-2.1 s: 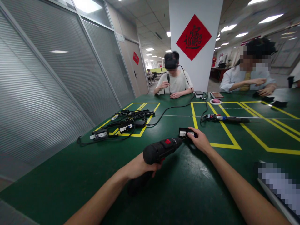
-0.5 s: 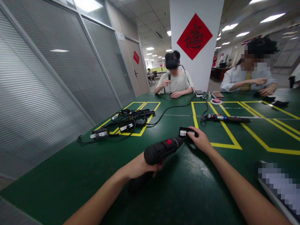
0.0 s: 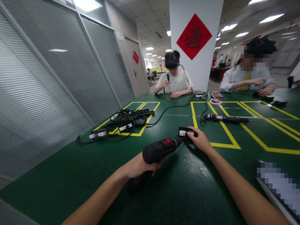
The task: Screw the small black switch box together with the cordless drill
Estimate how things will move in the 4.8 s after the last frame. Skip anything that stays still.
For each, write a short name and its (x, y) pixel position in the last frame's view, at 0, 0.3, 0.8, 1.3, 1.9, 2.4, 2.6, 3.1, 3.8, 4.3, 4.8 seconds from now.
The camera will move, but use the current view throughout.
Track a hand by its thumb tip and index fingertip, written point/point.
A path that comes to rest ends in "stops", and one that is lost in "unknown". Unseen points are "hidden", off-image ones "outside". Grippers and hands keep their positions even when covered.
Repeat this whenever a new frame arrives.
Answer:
left hand: (163, 168)/(164, 160) (162, 168)/(165, 159) (163, 168)/(166, 159) (162, 169)/(165, 160) (162, 168)/(165, 159) (161, 167)/(165, 156) (161, 167)/(165, 156) (163, 169)/(165, 161) (162, 166)/(166, 153) (162, 167)/(165, 157) (162, 166)/(166, 153)

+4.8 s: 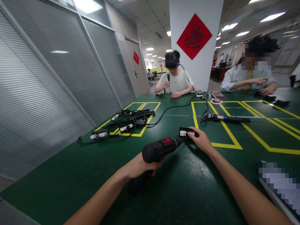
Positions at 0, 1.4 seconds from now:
left hand: (163, 166)/(167, 153) (163, 168)/(164, 160)

